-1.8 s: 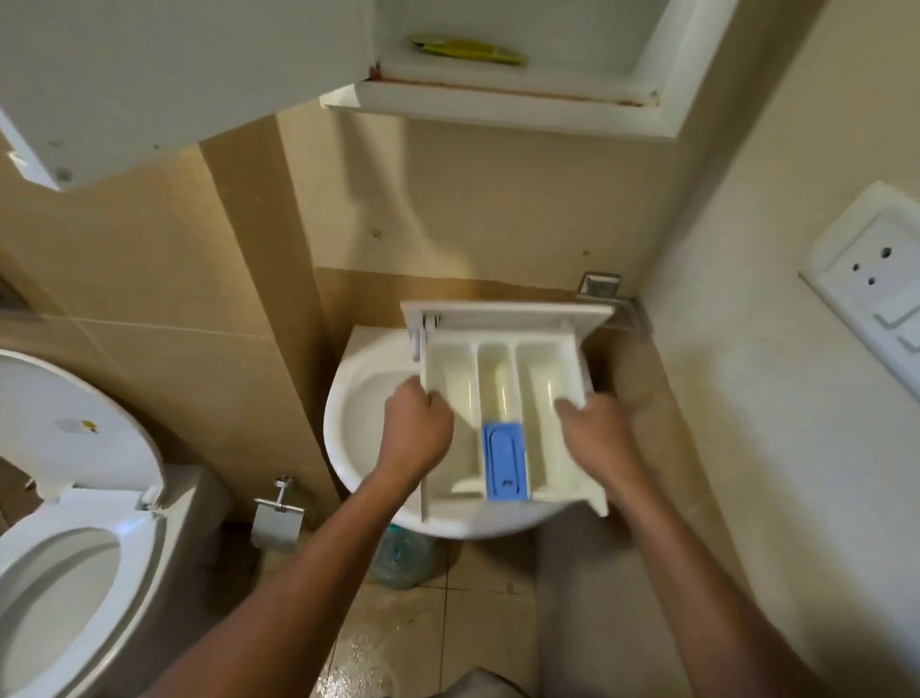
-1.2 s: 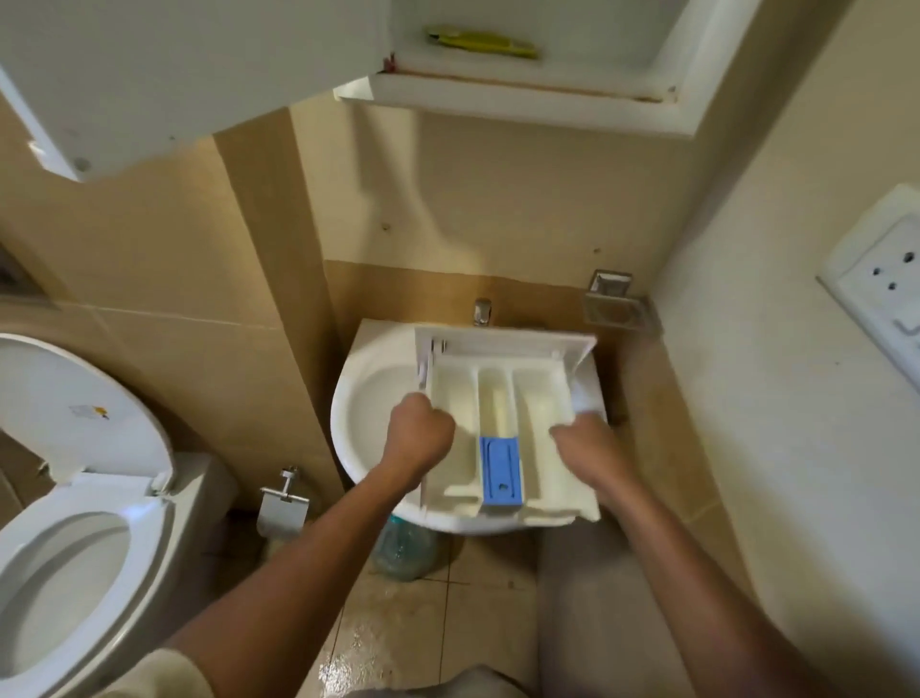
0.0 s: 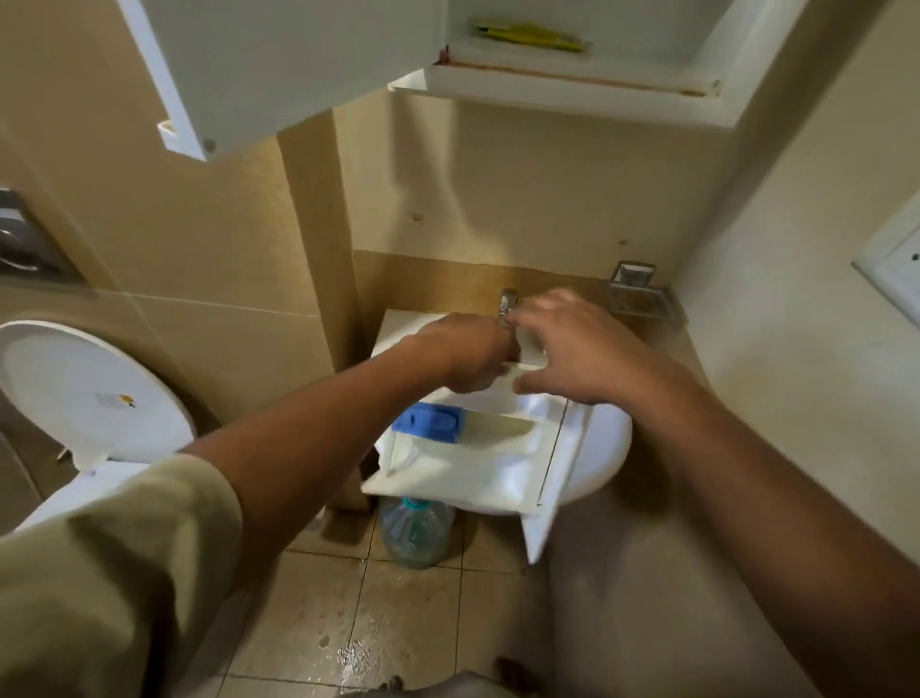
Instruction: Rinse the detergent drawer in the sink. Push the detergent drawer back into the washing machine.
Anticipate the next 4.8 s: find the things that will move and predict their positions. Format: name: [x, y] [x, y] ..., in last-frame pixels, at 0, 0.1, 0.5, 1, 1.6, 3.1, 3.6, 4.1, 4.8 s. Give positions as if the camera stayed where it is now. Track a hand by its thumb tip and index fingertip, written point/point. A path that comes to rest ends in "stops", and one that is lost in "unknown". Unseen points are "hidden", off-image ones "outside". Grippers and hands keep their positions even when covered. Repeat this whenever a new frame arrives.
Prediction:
white detergent drawer with blue insert: [486, 439] [476, 439] [459, 435] [337, 530] outside hidden hidden hidden hidden
left hand: [506, 365]/[511, 356] [507, 371]/[511, 354] [477, 371]/[471, 341] [304, 576]/[290, 566] outside unknown
right hand: [512, 386]/[507, 334] [510, 399]/[522, 367] [507, 382]/[522, 384] [413, 516]/[420, 520] outside unknown

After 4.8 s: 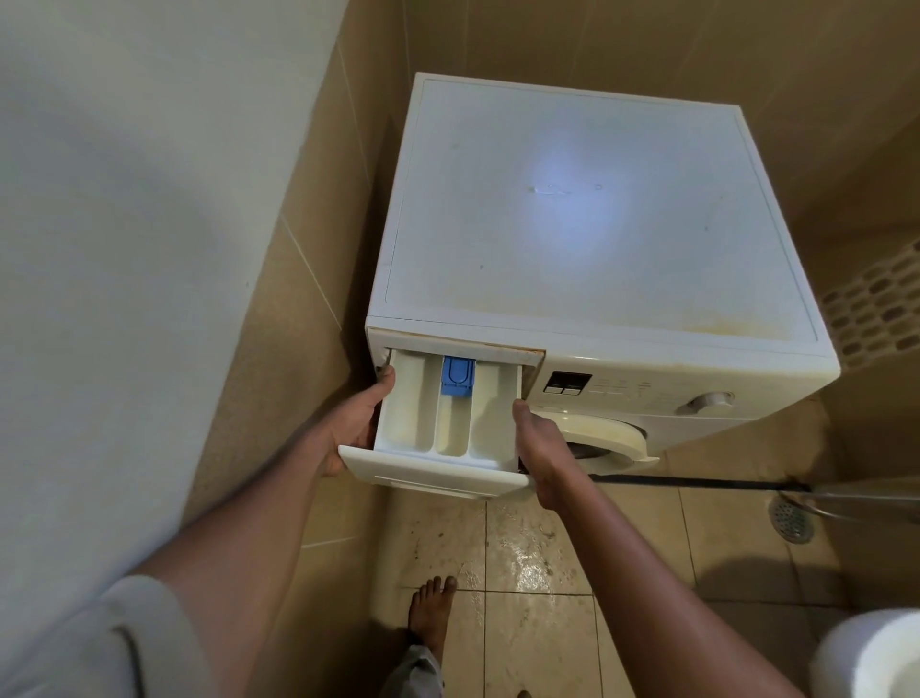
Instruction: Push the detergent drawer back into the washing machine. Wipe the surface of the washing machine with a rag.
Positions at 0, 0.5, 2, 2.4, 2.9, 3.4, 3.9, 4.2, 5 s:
white detergent drawer with blue insert: [448, 422] [449, 415] [450, 383] [456, 365] [459, 369] [480, 378] stops
left hand: [395, 370]/[416, 398] [397, 352]/[414, 379] [446, 377]/[435, 385] [448, 342]/[442, 359] [453, 350]/[449, 368] [534, 610]/[507, 550] outside unknown
right hand: [522, 401]/[506, 420] [520, 386]/[502, 404] [465, 387]/[462, 401] [467, 350]/[460, 371] [472, 364]/[471, 384] [545, 623]/[574, 566] outside unknown

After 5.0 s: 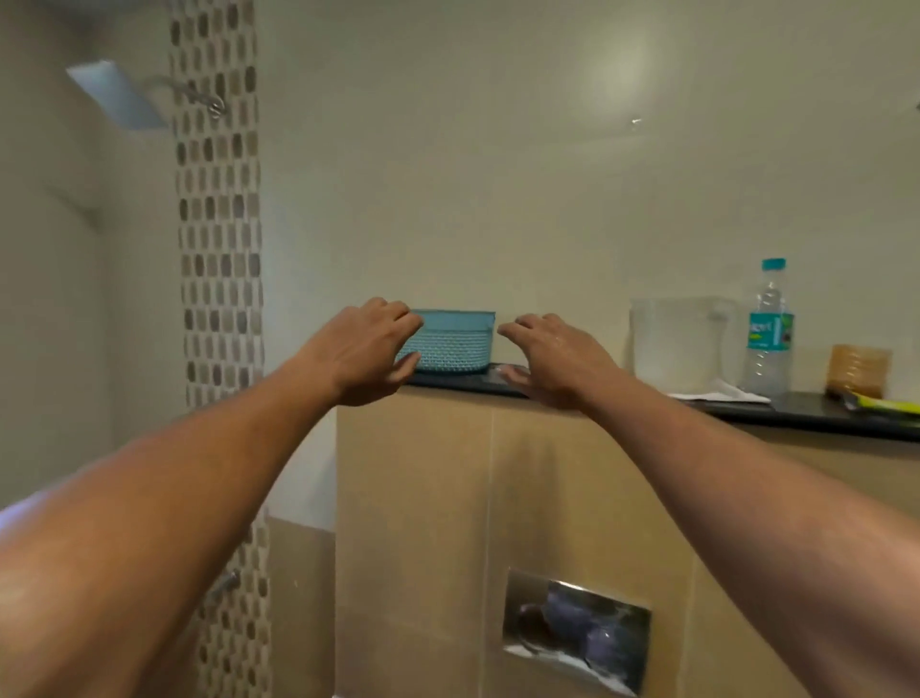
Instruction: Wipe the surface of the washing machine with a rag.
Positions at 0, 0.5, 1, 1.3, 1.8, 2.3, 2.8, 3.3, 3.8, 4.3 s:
teal plastic basket: [448, 341] [448, 341] [438, 342] [384, 333] outside hidden hidden hidden hidden hidden
left hand: [418, 352]/[413, 325] [412, 299]/[395, 286] [384, 309]/[389, 324] [320, 310]/[328, 318] outside unknown
right hand: [499, 364]/[502, 327] [491, 311]/[503, 285] [478, 303]/[482, 320] [434, 287]/[438, 316] outside unknown

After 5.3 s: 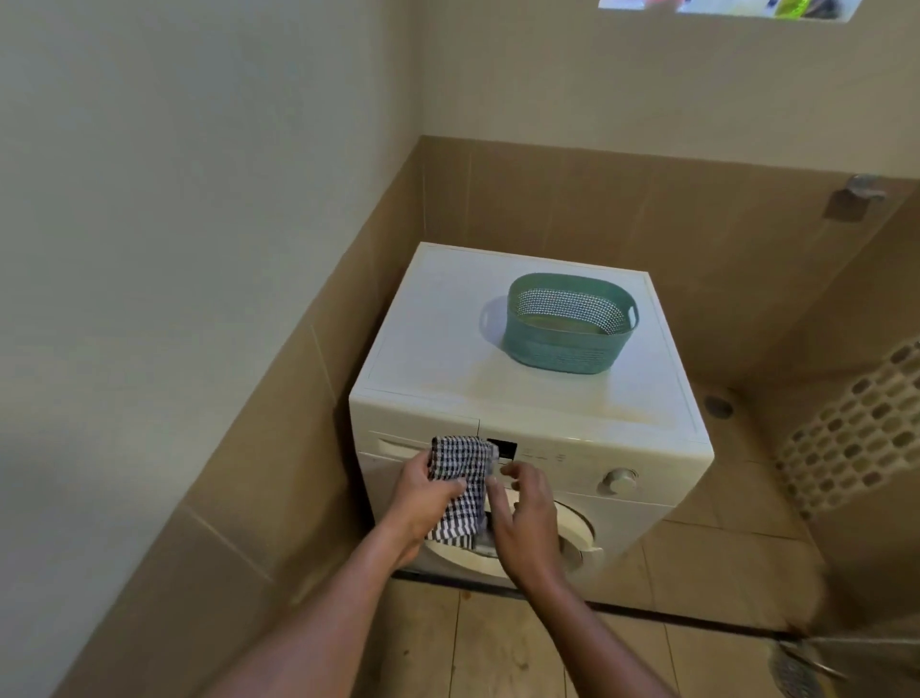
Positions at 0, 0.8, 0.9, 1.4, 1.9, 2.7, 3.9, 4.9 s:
black and white checkered rag: [461, 486] [430, 538] [425, 538] [354, 499] [393, 511] [444, 546] [370, 590] [375, 569]
left hand: [462, 485]/[454, 456] [438, 459]/[431, 452] [428, 457]/[411, 450] [336, 450]/[345, 421] [352, 460]/[345, 428] [370, 468]/[354, 436] [364, 481]/[364, 441] [358, 465]/[354, 441]
right hand: [493, 478]/[501, 464] [438, 465]/[467, 442] [428, 468]/[465, 441] [346, 446]/[344, 412] [414, 440]/[447, 419] [472, 471]/[516, 463] [397, 476]/[407, 476] [398, 471]/[427, 452]

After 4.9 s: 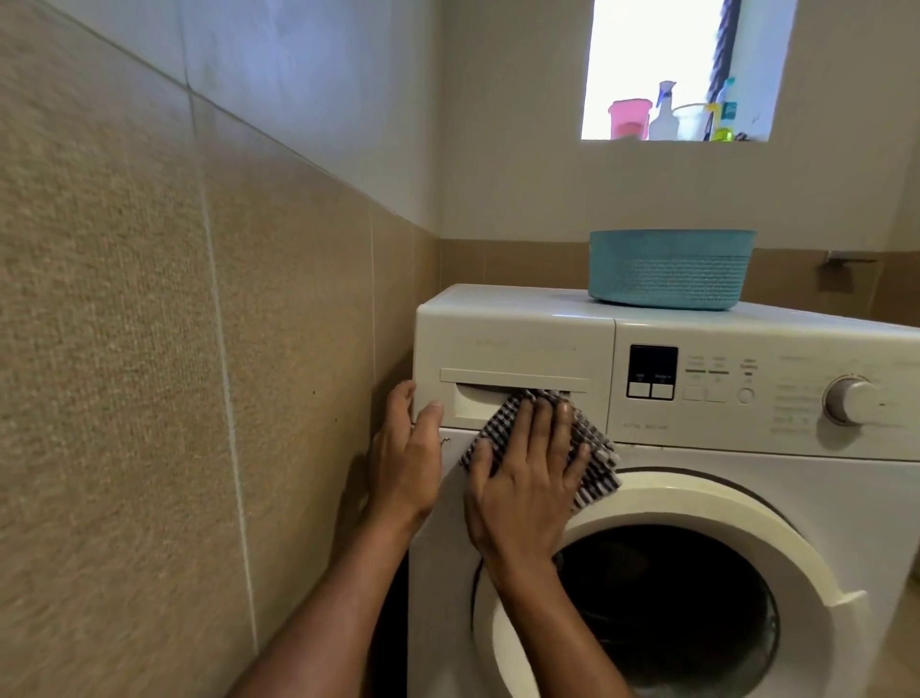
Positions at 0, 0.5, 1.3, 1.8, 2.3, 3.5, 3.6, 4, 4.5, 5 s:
black and white checkered rag: [539, 443] [546, 440] [459, 353] [576, 425] [485, 395] [761, 390] [772, 418] [887, 341] [824, 450] [880, 327]
left hand: [433, 400]/[420, 380] [424, 392]/[409, 379] [429, 353]/[393, 337] [453, 364]/[433, 333] [421, 341]/[388, 318] [708, 407]/[676, 343] [744, 413]/[708, 347] [839, 378]/[801, 309] [869, 391]/[816, 328] [774, 281]/[741, 252]
right hand: [487, 440]/[532, 402] [498, 450]/[535, 404] [406, 413]/[396, 352] [527, 443]/[569, 387] [427, 451]/[414, 385] [704, 417]/[726, 357] [700, 444]/[726, 384] [860, 324]/[847, 303] [718, 460]/[793, 410] [839, 295]/[845, 305]

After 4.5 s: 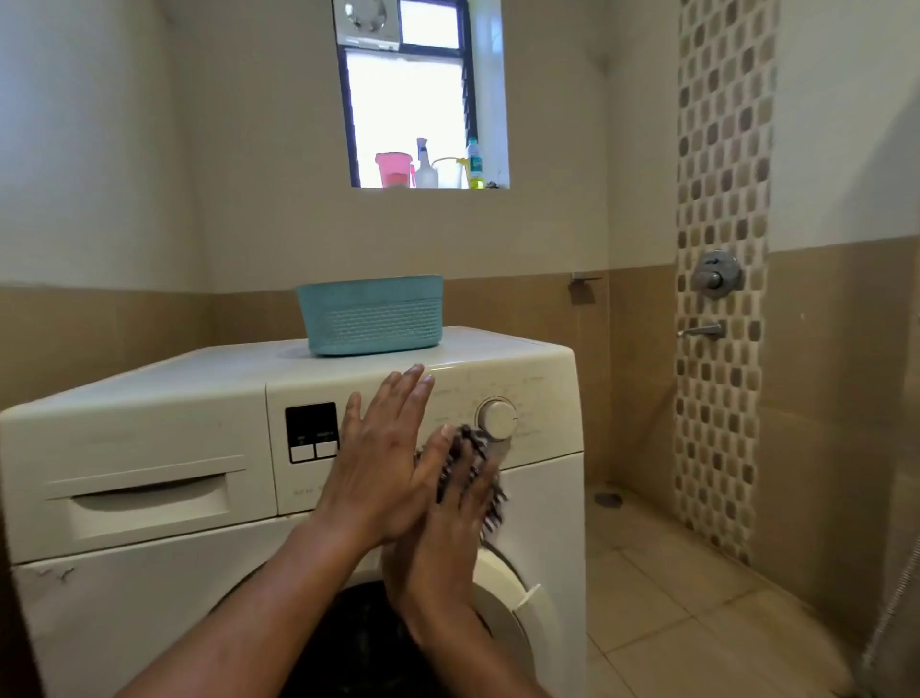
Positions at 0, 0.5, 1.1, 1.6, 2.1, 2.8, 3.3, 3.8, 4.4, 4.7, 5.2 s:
teal plastic basket: [372, 314] [372, 314] [372, 314] [372, 314] [372, 314] [372, 314] [372, 314] [372, 314] [380, 284] [375, 282] [477, 164]
black and white checkered rag: [464, 475] [518, 354] [326, 356] [201, 364] [90, 351] [164, 356] [335, 217] [376, 308] [382, 317] stops
left hand: [446, 424]/[433, 366] [380, 331]/[374, 303] [203, 297]/[193, 319] [79, 320]/[57, 346] [53, 389]/[50, 415] [141, 358]/[108, 374] [314, 213]/[306, 219] [353, 304]/[356, 298] [334, 277]/[337, 279] [304, 290]/[299, 302] [405, 182]/[400, 191]
right hand: [398, 503]/[448, 440] [480, 328]/[508, 332] [291, 348]/[316, 338] [142, 355]/[187, 349] [36, 357]/[39, 353] [176, 350]/[220, 349] [342, 204]/[346, 218] [390, 294]/[397, 293] [425, 263]/[439, 267] [440, 264]/[445, 264] [562, 129]/[567, 137]

